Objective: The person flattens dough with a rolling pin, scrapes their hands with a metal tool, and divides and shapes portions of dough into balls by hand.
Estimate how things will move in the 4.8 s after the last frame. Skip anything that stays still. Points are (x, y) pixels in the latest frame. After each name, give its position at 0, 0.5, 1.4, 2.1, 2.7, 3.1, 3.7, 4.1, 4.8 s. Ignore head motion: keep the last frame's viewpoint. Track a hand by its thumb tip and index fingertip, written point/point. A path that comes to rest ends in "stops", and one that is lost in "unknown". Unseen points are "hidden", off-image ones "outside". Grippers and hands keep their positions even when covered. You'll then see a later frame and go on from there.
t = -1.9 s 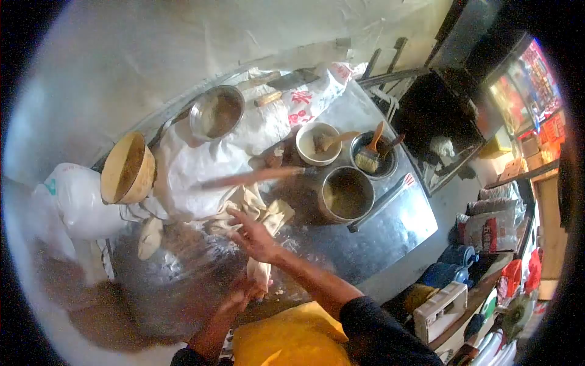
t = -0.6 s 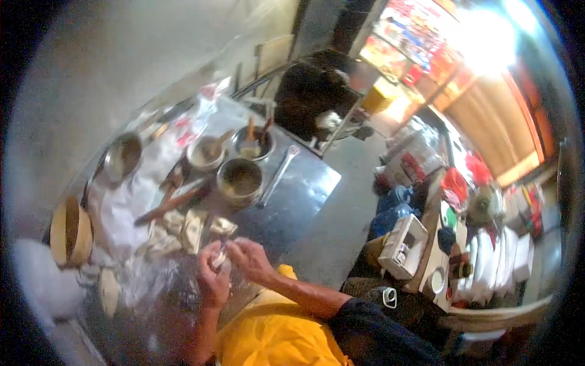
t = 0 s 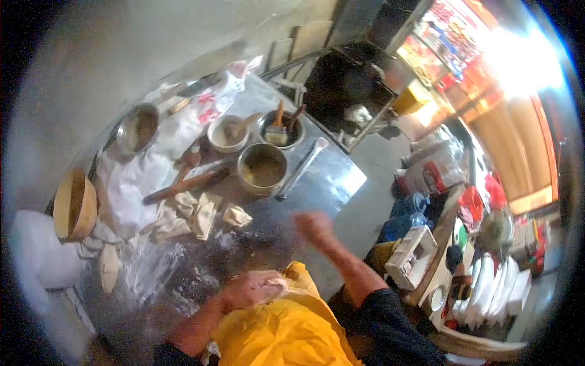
dough portion: (275, 287) (230, 228) (249, 250) hidden hidden (248, 221) hidden hidden (246, 271)
left hand: (274, 289)/(279, 281) (226, 221)/(229, 207) (243, 248)/(243, 215) (249, 271)/(255, 235) (248, 237)/(247, 199) (247, 229)/(255, 216) (269, 260)/(265, 233) (273, 268)/(274, 241) (253, 274)/(253, 262)
right hand: (293, 222)/(291, 222) (251, 170)/(247, 165) (247, 264)/(237, 226) (246, 272)/(238, 251) (245, 233)/(238, 217) (250, 215)/(243, 210) (280, 240)/(264, 245) (282, 239)/(263, 249) (257, 280)/(253, 270)

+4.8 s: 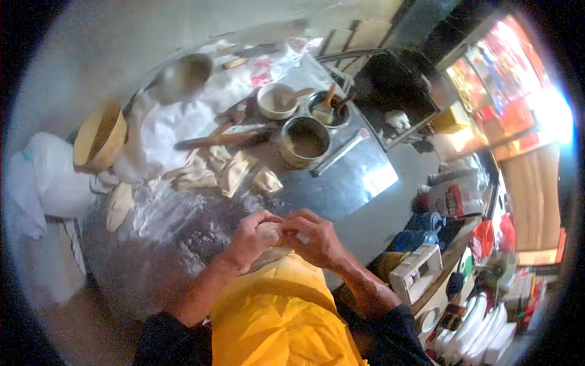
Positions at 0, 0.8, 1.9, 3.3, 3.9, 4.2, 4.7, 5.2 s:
dough portion: (271, 232) (191, 217) stops
dough portion: (267, 180) (264, 178) (257, 218) (238, 168) (249, 186) (253, 164) (255, 193) (264, 182)
left hand: (280, 234)/(282, 224) (188, 223)/(181, 209) (259, 225)/(259, 207) (238, 171)/(245, 161) (249, 186)/(255, 179) (247, 158)/(250, 151) (253, 193)/(265, 173) (254, 211)/(269, 176)
right hand: (283, 241)/(281, 229) (274, 182)/(279, 169) (267, 210)/(268, 205) (276, 141)/(271, 137) (298, 137)/(298, 137) (268, 162)/(269, 157) (254, 211)/(256, 176) (256, 212)/(252, 187)

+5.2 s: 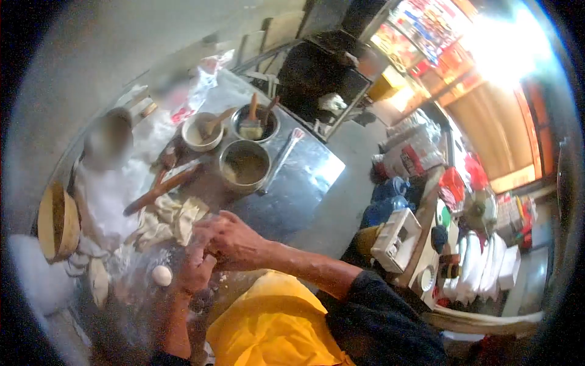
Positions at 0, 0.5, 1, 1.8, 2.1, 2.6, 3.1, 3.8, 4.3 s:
dough portion: (210, 232) (211, 221) (213, 209) (245, 237) (257, 233) (227, 269) (143, 258) (137, 262) (134, 265)
dough portion: (189, 218) (189, 218) (189, 218) (189, 218) (189, 218) (189, 218) (189, 218) (191, 228) (215, 200)
left hand: (210, 259)/(212, 221) (227, 232)/(217, 190) (198, 203)/(214, 185) (235, 253)/(234, 223) (246, 254)/(240, 225) (233, 267)/(234, 257) (130, 246)/(127, 236) (134, 252)/(120, 246) (138, 254)/(126, 249)
right hand: (213, 258)/(200, 237) (215, 227)/(204, 207) (216, 205)/(213, 195) (247, 230)/(237, 238) (253, 221)/(241, 240) (238, 277)/(228, 265) (242, 249)/(236, 244) (198, 218)/(191, 209) (217, 213)/(224, 206)

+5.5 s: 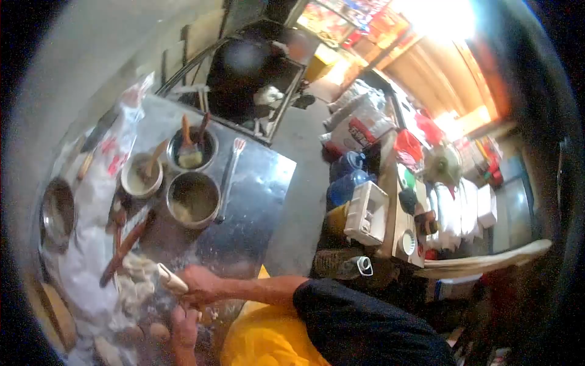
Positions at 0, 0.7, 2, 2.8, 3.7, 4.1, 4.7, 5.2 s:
dough portion: (172, 279) (191, 290) (192, 308) (184, 251) (197, 299) (179, 273) (199, 291) (206, 314)
left hand: (193, 312)/(192, 308) (199, 292)/(188, 285) (193, 313)/(185, 296) (186, 252)/(183, 237) (195, 299)/(189, 283) (176, 271)/(173, 257) (202, 300)/(197, 277) (227, 323)/(205, 288)
right hand: (181, 297)/(179, 286) (200, 281)/(203, 278) (190, 237)/(189, 235) (192, 247)/(191, 225) (200, 197)/(198, 194) (186, 200)/(189, 198) (221, 321)/(192, 299) (219, 318)/(202, 307)

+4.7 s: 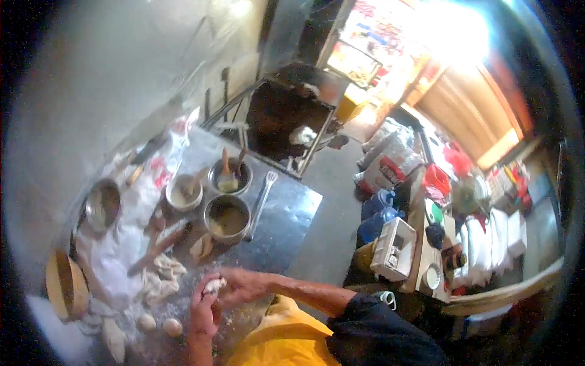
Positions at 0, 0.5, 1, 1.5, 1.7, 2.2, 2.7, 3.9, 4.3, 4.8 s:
dough portion: (214, 286) (212, 298) (215, 303) (216, 293) (217, 288) (235, 265) (244, 267) (177, 301) (174, 295) (171, 289)
dough portion: (201, 247) (201, 247) (201, 247) (201, 247) (201, 247) (201, 247) (201, 247) (201, 247) (197, 251) (205, 276)
left hand: (215, 294)/(215, 274) (230, 311)/(218, 276) (238, 327)/(235, 296) (231, 327)/(227, 287) (213, 308)/(225, 280) (242, 297)/(234, 266) (244, 288)/(232, 266) (180, 302)/(161, 291) (189, 283)/(176, 269) (187, 292)/(167, 280)
right hand: (225, 307)/(205, 288) (225, 311)/(212, 294) (227, 314)/(217, 296) (227, 314)/(217, 300) (224, 300)/(220, 290) (239, 267)/(227, 269) (250, 267)/(241, 284) (230, 280)/(220, 277) (203, 252)/(196, 240) (212, 276)/(213, 269)

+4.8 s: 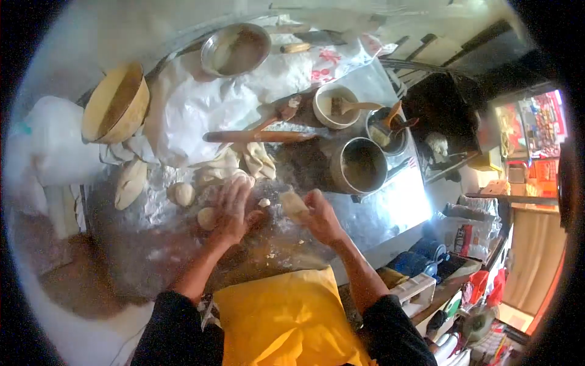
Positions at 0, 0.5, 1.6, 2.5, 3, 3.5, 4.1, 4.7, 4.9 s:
dough portion: (239, 183) (231, 215) stops
dough portion: (292, 204) (307, 253) (251, 220) (302, 201) (318, 206) (307, 238) (315, 251) (334, 230) (340, 223)
left hand: (260, 207)/(250, 179) (306, 261)/(307, 244) (250, 221)/(250, 205) (304, 199)/(307, 191) (315, 205)/(323, 196) (306, 242)/(314, 227) (317, 261)/(330, 223) (324, 239)/(347, 214) (353, 227)/(354, 191)
right hand: (300, 211)/(306, 204) (312, 247)/(314, 244) (260, 212)/(257, 200) (351, 165)/(351, 165) (307, 215)/(329, 195) (299, 238)/(295, 229) (305, 259)/(311, 232) (312, 240)/(319, 204) (332, 224)/(341, 202)

